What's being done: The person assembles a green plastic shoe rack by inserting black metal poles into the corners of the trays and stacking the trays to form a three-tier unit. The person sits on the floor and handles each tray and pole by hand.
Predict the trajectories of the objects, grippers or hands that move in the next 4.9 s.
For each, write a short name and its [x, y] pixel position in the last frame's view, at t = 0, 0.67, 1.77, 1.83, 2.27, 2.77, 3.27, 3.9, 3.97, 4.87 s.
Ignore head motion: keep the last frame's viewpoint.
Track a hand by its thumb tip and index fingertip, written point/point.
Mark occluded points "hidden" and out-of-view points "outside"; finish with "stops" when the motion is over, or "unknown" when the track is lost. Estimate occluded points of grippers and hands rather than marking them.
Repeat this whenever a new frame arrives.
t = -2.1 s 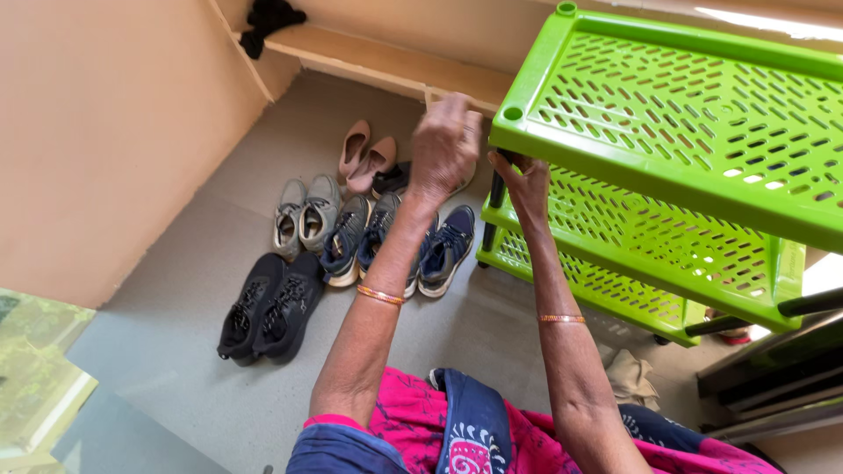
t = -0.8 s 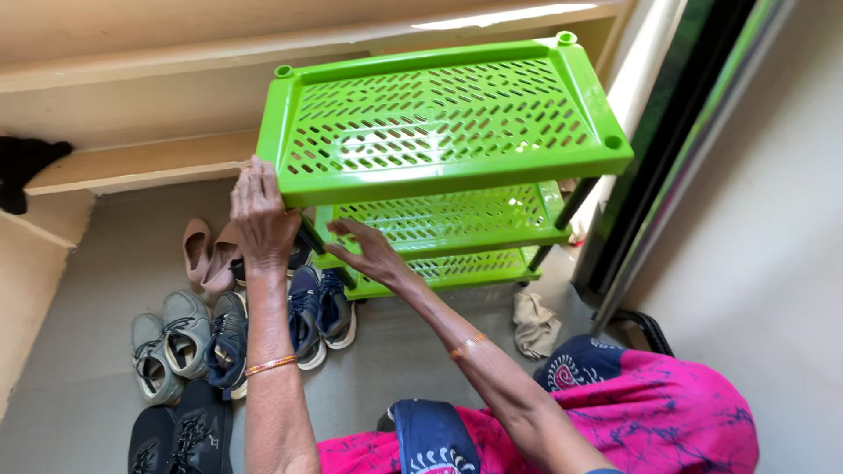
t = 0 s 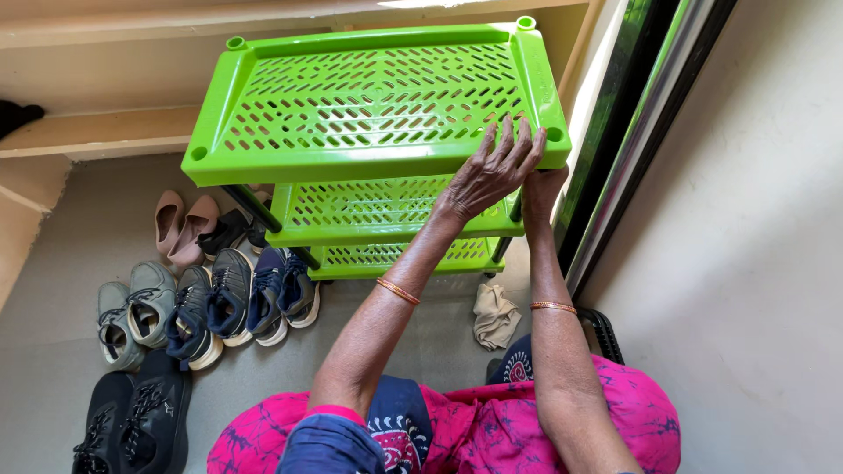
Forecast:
green plastic three-tier shoe rack: [382, 147] [378, 131] [386, 140] [386, 139] [387, 133] [382, 144] [383, 144] [378, 139] [380, 143] [385, 146]
left hand: [522, 157]/[537, 124] [565, 143]/[548, 112] [526, 153]/[521, 151] [526, 152]/[520, 150] [540, 153]/[537, 159] [565, 142]/[562, 128] [549, 148]/[546, 115] [555, 153]/[540, 117] [553, 159]/[536, 118] [554, 162]/[529, 120]
right hand: [529, 142]/[535, 133] [534, 140]/[548, 130] [525, 145]/[527, 152] [524, 142]/[528, 148] [524, 149]/[529, 148] [514, 153]/[522, 147] [521, 146]/[531, 135] [519, 144]/[531, 134] [524, 142]/[531, 132] [538, 143]/[539, 138]

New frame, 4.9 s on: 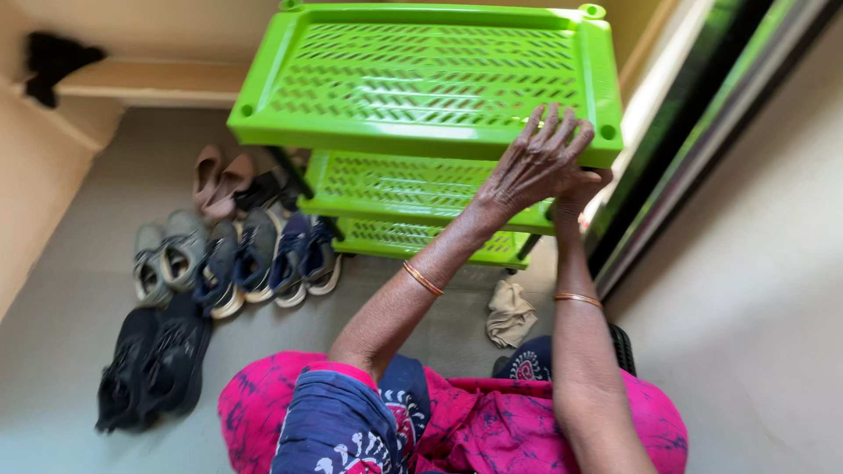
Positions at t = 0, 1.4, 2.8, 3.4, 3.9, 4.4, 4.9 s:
green plastic three-tier shoe rack: [424, 129] [388, 132] [364, 127] [355, 118] [397, 124] [402, 121] [364, 119]
left hand: [597, 169]/[578, 122] [297, 132]/[294, 136] [303, 142]/[297, 147] [305, 138]/[296, 148] [301, 138]/[297, 142] [294, 121]/[294, 127] [305, 144]/[299, 155]
right hand: [581, 147]/[582, 142] [193, 125]/[215, 115] [281, 159]/[290, 144] [274, 150]/[287, 134] [276, 197]/[277, 188] [266, 170]/[270, 163] [344, 142]/[342, 104]

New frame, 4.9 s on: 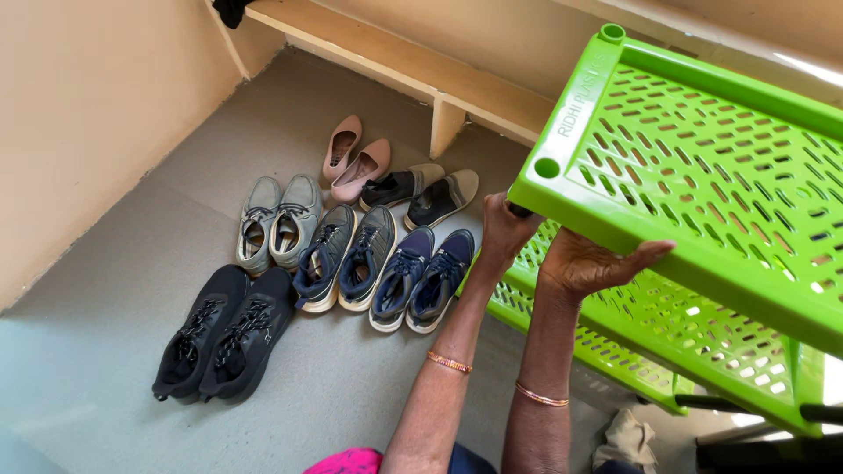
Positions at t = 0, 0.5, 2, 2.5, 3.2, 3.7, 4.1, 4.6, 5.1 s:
green plastic three-tier shoe rack: [685, 221] [686, 216] [723, 245] [718, 245] [712, 239] [718, 239] [764, 280] [763, 276] [774, 283]
left hand: [555, 202]/[535, 207] [551, 198]/[540, 203] [536, 158]/[510, 165] [543, 152]/[516, 195] [543, 164]/[524, 179] [533, 149]/[517, 192] [530, 162]/[487, 194] outside outside
right hand: [668, 251]/[663, 190] [565, 251]/[566, 220] [501, 191]/[511, 184] [502, 187]/[523, 177] [503, 183]/[528, 176] [501, 182]/[527, 171] [514, 264]/[534, 250] outside outside

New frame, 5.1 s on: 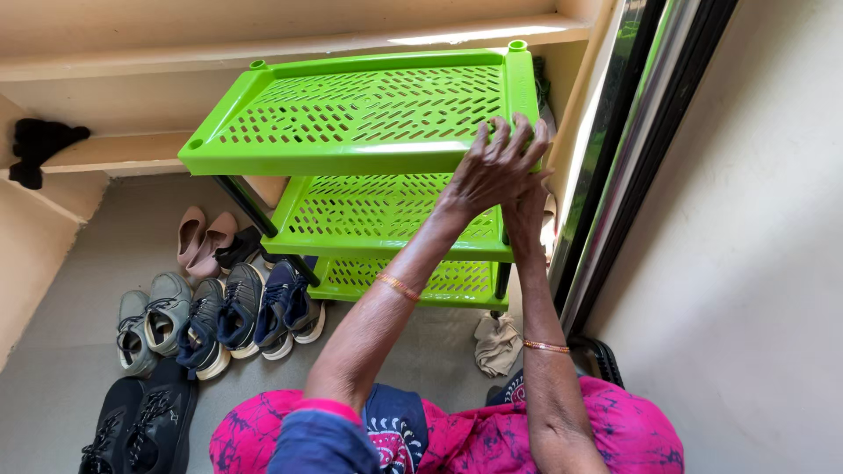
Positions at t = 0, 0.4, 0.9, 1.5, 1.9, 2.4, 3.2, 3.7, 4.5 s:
green plastic three-tier shoe rack: [382, 169] [387, 167] [389, 170] [389, 165] [387, 176] [387, 167] [380, 161] [418, 170] [420, 169]
left hand: [550, 172]/[537, 128] [552, 132]/[534, 116] [488, 170]/[484, 173] [494, 171]/[490, 175] [501, 173]/[502, 174] [503, 163]/[507, 171] [458, 167]/[458, 178] [280, 195]/[244, 188] [279, 206]/[261, 198]
right hand: [502, 178]/[518, 163] [504, 148]/[525, 134] [514, 159]/[516, 160] [512, 189]/[521, 181] [513, 191]/[515, 189] [541, 174]/[526, 172] [508, 199]/[527, 189] [522, 203]/[538, 197] [533, 212]/[563, 196]

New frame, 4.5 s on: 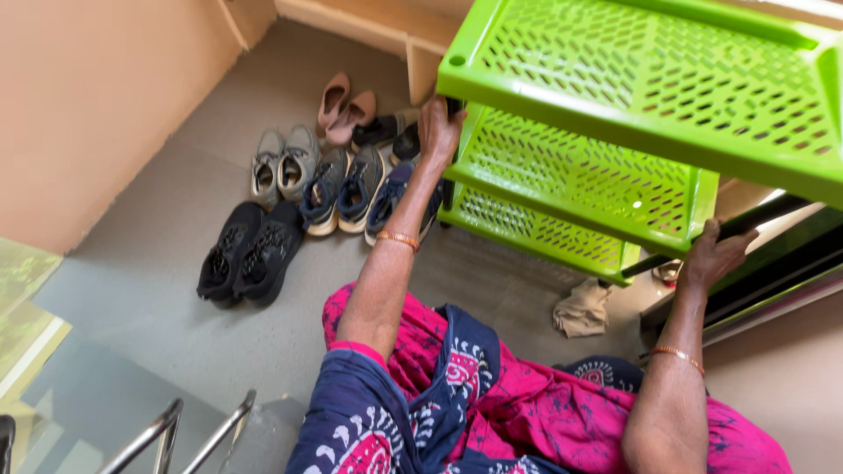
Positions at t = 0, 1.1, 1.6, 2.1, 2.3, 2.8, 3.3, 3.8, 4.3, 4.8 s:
green plastic three-tier shoe rack: [626, 134] [592, 109] [576, 97] [565, 99] [560, 99] [560, 91] [610, 108] [613, 123] [585, 103] [600, 119]
left hand: [465, 111]/[453, 96] [481, 97]/[473, 97] [480, 94]/[467, 99] [481, 101]/[467, 102] [481, 101]/[468, 104] [478, 105]/[464, 98] [465, 92]/[460, 98] [471, 96]/[467, 99] [476, 119]/[469, 118] [484, 70]/[459, 76]
right hand: [708, 229]/[754, 228] [480, 120]/[486, 110] [472, 117]/[482, 106] [467, 121]/[482, 111] [468, 119]/[482, 115] [466, 112]/[478, 109] [477, 126]/[486, 118] [460, 124]/[463, 123] [460, 105]/[481, 91] [436, 132]/[439, 122]

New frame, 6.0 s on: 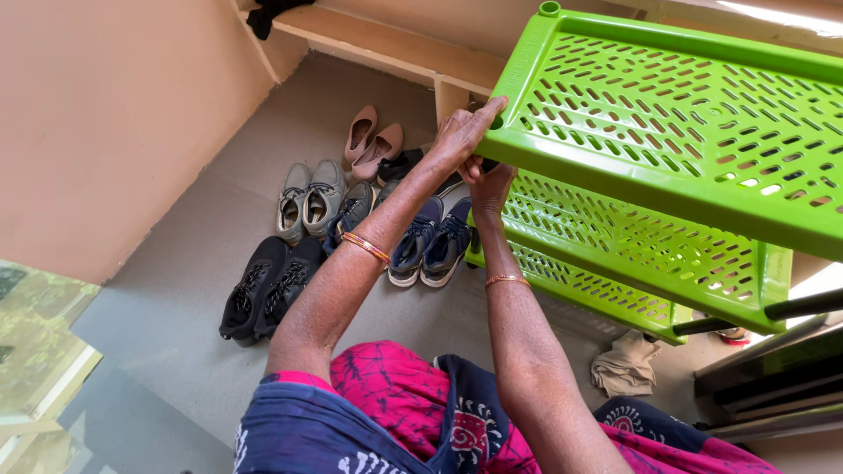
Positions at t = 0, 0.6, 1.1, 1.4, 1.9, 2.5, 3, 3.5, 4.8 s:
green plastic three-tier shoe rack: [665, 169] [660, 171] [675, 183] [659, 179] [660, 193] [674, 190] [624, 186] [607, 177] [604, 171]
left hand: [497, 98]/[487, 145] [487, 101]/[476, 144] [554, 139]/[519, 110] [685, 226]/[709, 166] [679, 219]/[680, 179] outside outside outside outside
right hand: [461, 160]/[473, 160] [461, 155]/[473, 149] [663, 254]/[663, 246] [834, 270]/outside [799, 289]/[827, 291] [790, 318]/[815, 319] outside outside/[821, 222] outside/[823, 218]

